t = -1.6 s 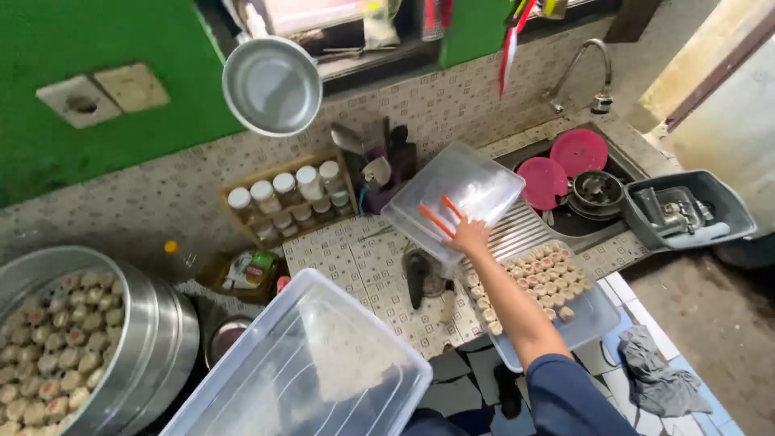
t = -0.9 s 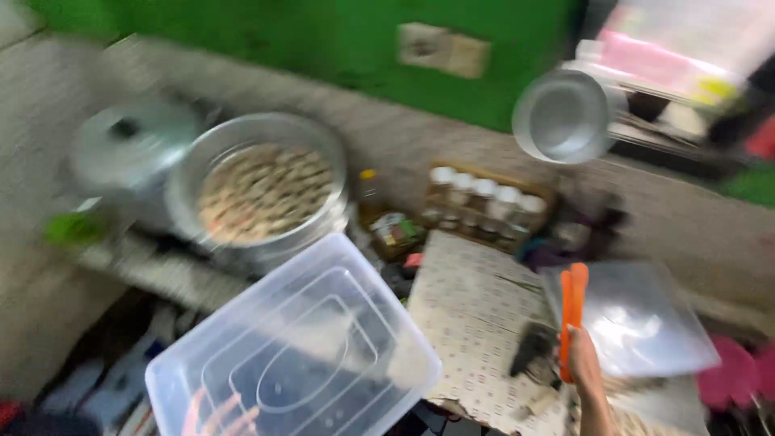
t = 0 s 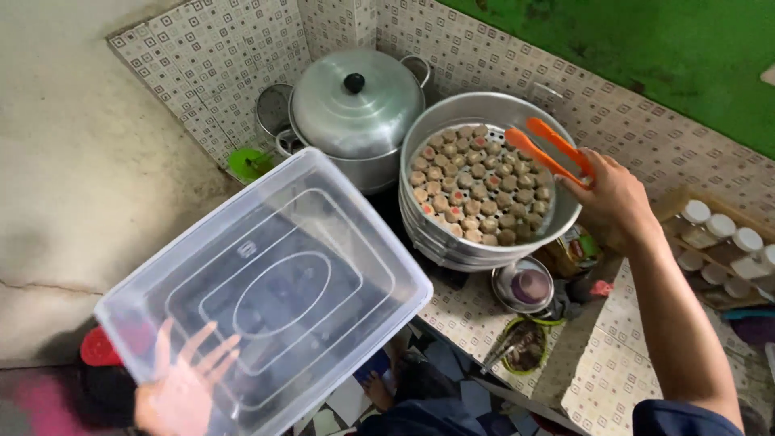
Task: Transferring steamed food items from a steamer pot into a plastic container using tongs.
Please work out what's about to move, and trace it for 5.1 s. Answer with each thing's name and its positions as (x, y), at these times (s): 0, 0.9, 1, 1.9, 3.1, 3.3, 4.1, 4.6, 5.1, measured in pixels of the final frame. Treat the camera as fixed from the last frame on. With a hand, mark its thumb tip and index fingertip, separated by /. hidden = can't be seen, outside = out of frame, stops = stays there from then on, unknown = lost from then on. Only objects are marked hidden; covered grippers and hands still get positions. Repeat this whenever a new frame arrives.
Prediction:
clear plastic container: (266, 303) (350, 157) (351, 158) (356, 153) (369, 149) (369, 140) (368, 138) (354, 145) (350, 148)
orange tongs: (553, 153) (506, 110) (505, 103) (519, 143) (434, 94) (344, 100) (312, 109) (362, 75) (522, 137)
pair of steamed dumplings, one red-topped: hidden hidden hidden (486, 123) (390, 76) (307, 88) (295, 90) (302, 110) (299, 102)
left hand: (169, 380)/(171, 319) (274, 152)/(282, 139) (276, 150)/(285, 138) (283, 138)/(292, 130) (300, 140)/(312, 138) (298, 140)/(312, 138) (297, 141)/(310, 142) (291, 140)/(303, 142) (283, 126)/(287, 122)
right hand: (559, 178)/(572, 154) (516, 111)/(502, 97) (512, 107)/(475, 96) (519, 156)/(530, 152) (441, 113)/(444, 89) (352, 115)/(356, 96) (325, 127)/(322, 102) (377, 91)/(389, 83) (513, 145)/(537, 147)

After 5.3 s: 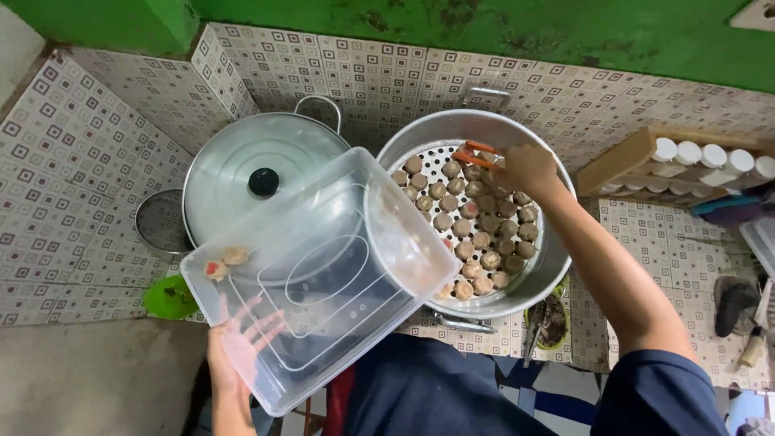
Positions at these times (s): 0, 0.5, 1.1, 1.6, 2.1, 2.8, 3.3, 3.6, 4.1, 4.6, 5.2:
clear plastic container: (321, 279) (324, 276) (336, 263) (331, 265) (315, 272) (307, 272) (316, 272) (331, 266) (330, 265) (322, 277) (309, 271)
orange tongs: (484, 156) (500, 163) (285, 233) (289, 231) (404, 152) (468, 173) (495, 171) (405, 174) (304, 218) (319, 199) (485, 161)
red-topped steamed dumpling: (463, 155) (459, 140) (240, 245) (258, 236) (248, 235) stops
steamed dumpling: hidden hidden hidden hidden hidden (449, 169) (454, 149) (348, 172) (273, 227) stops
left hand: (228, 321)/(222, 291) (226, 317)/(225, 293) (239, 308)/(261, 292) (242, 305)/(258, 293) (227, 316)/(247, 298) (209, 323)/(218, 292) (218, 324)/(221, 293) (232, 322)/(241, 313) (237, 317)/(237, 295) (223, 321)/(244, 303) (218, 322)/(206, 290)
right hand: (490, 167)/(499, 156) (501, 160)/(497, 163) (310, 244)/(286, 216) (308, 243)/(298, 215) (420, 174)/(424, 138) (480, 188)/(479, 165) (496, 174)/(495, 168) (431, 206)/(408, 171) (325, 232)/(302, 197) (336, 217)/(335, 183) (485, 168)/(501, 186)

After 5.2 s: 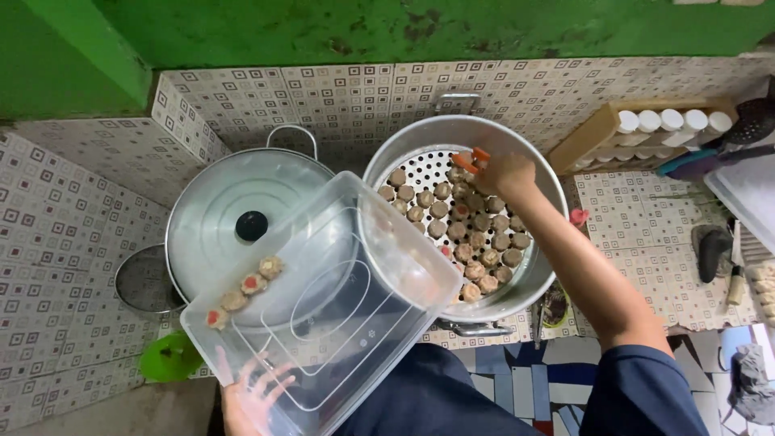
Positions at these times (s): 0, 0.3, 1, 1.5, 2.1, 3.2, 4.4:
clear plastic container: (321, 305) (326, 306) (347, 299) (347, 298) (349, 298) (328, 305) (343, 303)
orange tongs: (472, 162) (474, 162) (389, 224) (338, 240) (333, 236) (488, 170) (338, 236)
steamed dumpling: hidden (463, 164) (331, 233) (295, 250) (295, 252) (288, 252) (287, 254)
steamed dumpling: hidden hidden hidden hidden hidden (476, 172) (303, 240)
left hand: (241, 380)/(219, 349) (243, 379)/(221, 350) (252, 374)/(272, 351) (256, 369)/(257, 346) (258, 370)/(262, 347) (238, 371)/(266, 351) (249, 367)/(270, 351)
right hand: (473, 169)/(492, 184) (474, 170)/(495, 188) (416, 242)/(392, 210) (365, 257)/(344, 221) (356, 245)/(350, 226) (498, 186)/(507, 176) (352, 258)/(341, 210)

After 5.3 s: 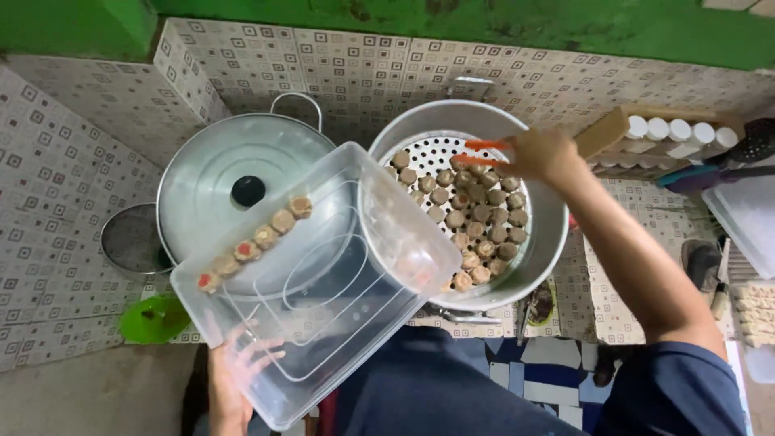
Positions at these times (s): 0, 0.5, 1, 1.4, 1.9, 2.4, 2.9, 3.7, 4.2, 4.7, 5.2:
clear plastic container: (316, 282) (326, 281) (330, 276) (339, 273) (339, 275) (338, 275) (329, 279) (323, 280) (324, 280) (342, 275) (345, 273)
orange tongs: (484, 154) (491, 164) (527, 143) (373, 184) (361, 191) (359, 188) (500, 124) (521, 173) (530, 173) (453, 173) (373, 172)
pair of steamed dumplings, one red-topped: (217, 274) (223, 275) (223, 273) (225, 274) (226, 274) (225, 276) (227, 278) (225, 279) (225, 279) (230, 279) (232, 277)
steamed dumpling: hidden (464, 165) (474, 118) (338, 194) (319, 199) (320, 196) (322, 195) (318, 197) (319, 197) (323, 196) (325, 194)
steamed dumpling: hidden hidden hidden hidden hidden hidden hidden (503, 170) (504, 166) (395, 172) (341, 181)
left hand: (223, 340)/(210, 309) (233, 343)/(213, 309) (237, 339)/(255, 319) (242, 333)/(241, 315) (243, 334)/(237, 315) (248, 338)/(241, 308) (253, 345)/(275, 330) (245, 348)/(227, 316) (241, 346)/(227, 316) (252, 341)/(274, 328) (248, 340)/(275, 326)
right hand: (497, 168)/(498, 149) (500, 172)/(504, 172) (529, 149)/(524, 136) (393, 196)/(382, 169) (386, 200)/(374, 178) (375, 197)/(363, 170) (512, 141)/(486, 103) (508, 172)/(552, 182) (547, 191)/(544, 181) (484, 193)/(459, 155) (389, 186)/(373, 146)

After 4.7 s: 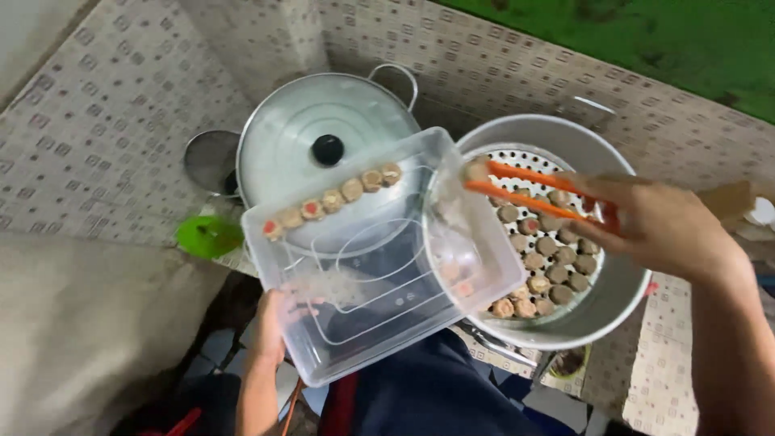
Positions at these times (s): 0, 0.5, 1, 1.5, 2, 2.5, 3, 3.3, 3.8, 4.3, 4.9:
orange tongs: (539, 194) (452, 166) (464, 175) (551, 203) (541, 192) (573, 145) (454, 158) (469, 173) (611, 175) (585, 198) (629, 215)
steamed dumpling: (476, 173) (413, 164) stops
steamed dumpling: hidden hidden hidden (525, 196) (519, 195) (507, 133) (428, 160) (430, 159) (429, 154) stops
steamed dumpling: hidden hidden hidden hidden hidden hidden hidden hidden (564, 198) (562, 197) (583, 172)
left hand: (284, 288)/(305, 283) (280, 286)/(307, 282) (274, 286)/(296, 279) (271, 289)/(269, 256) (277, 288)/(271, 257) (283, 286)/(302, 276) (279, 288)/(309, 283) (277, 288)/(312, 286) (276, 284)/(298, 279) (274, 290)/(271, 255) (293, 281)/(307, 279)
right hand: (568, 227)/(552, 176) (464, 185)/(460, 140) (481, 198)/(479, 158) (565, 224)/(585, 223) (551, 189)/(556, 193) (603, 176)/(592, 137) (477, 153)/(468, 153) (497, 176)/(480, 158) (623, 202)/(623, 172) (617, 208)/(613, 195) (634, 233)/(632, 207)

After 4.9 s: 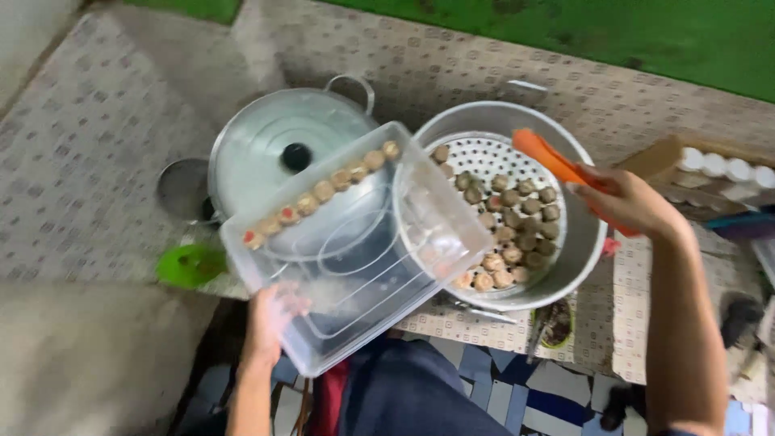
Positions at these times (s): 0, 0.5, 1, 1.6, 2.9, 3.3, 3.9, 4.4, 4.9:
clear plastic container: (356, 247) (380, 232) (356, 239) (347, 242) (346, 242) (365, 238) (352, 240) (359, 238) (347, 242)
orange tongs: (567, 172) (288, 262) (282, 259) (556, 211) (547, 206) (452, 204) (320, 232) (373, 208) (531, 222)
steamed dumpling: (308, 203) (311, 198) (295, 199) (300, 201) (305, 204) (308, 200) (288, 202) (307, 201) (305, 206)
steamed dumpling: (323, 190) (327, 185) (308, 187) (318, 189) (322, 190) (325, 187) (302, 190) (322, 186) (322, 192)
steamed dumpling: (341, 179) (342, 174) (323, 176) (334, 178) (340, 179) (341, 176) (316, 180) (339, 176) (340, 182)
steamed dumpling: (357, 171) (357, 165) (336, 167) (349, 169) (356, 171) (356, 166) (329, 170) (354, 165) (356, 172)
steamed dumpling: (374, 160) (370, 156) (348, 157) (366, 159) (373, 159) (371, 156) (342, 161) (369, 155) (373, 161)
steamed dumpling: (391, 149) (386, 145) (361, 148) (383, 150) (389, 147) (389, 145) (356, 152) (387, 145) (389, 148)
steamed dumpling: (522, 140) (253, 261) (262, 250) (260, 251) (262, 253) (270, 249) (258, 252) (268, 249) (260, 255)
steamed dumpling: hidden hidden hidden hidden (517, 195) (395, 190) (276, 235) (284, 235) (279, 242)
left hand: (278, 288)/(293, 284) (261, 272)/(281, 263) (260, 273)/(259, 257) (278, 286)/(281, 279) (268, 284)/(283, 279) (287, 282)/(297, 275) (270, 286)/(251, 260) (286, 284)/(282, 271) (278, 294)/(252, 271)
right hand: (572, 185)/(570, 166) (311, 278)/(299, 245) (307, 279)/(297, 247) (549, 249)/(587, 227) (564, 228)/(563, 221) (478, 230)/(460, 193) (343, 246)/(332, 217) (400, 246)/(409, 204) (548, 238)/(547, 209)

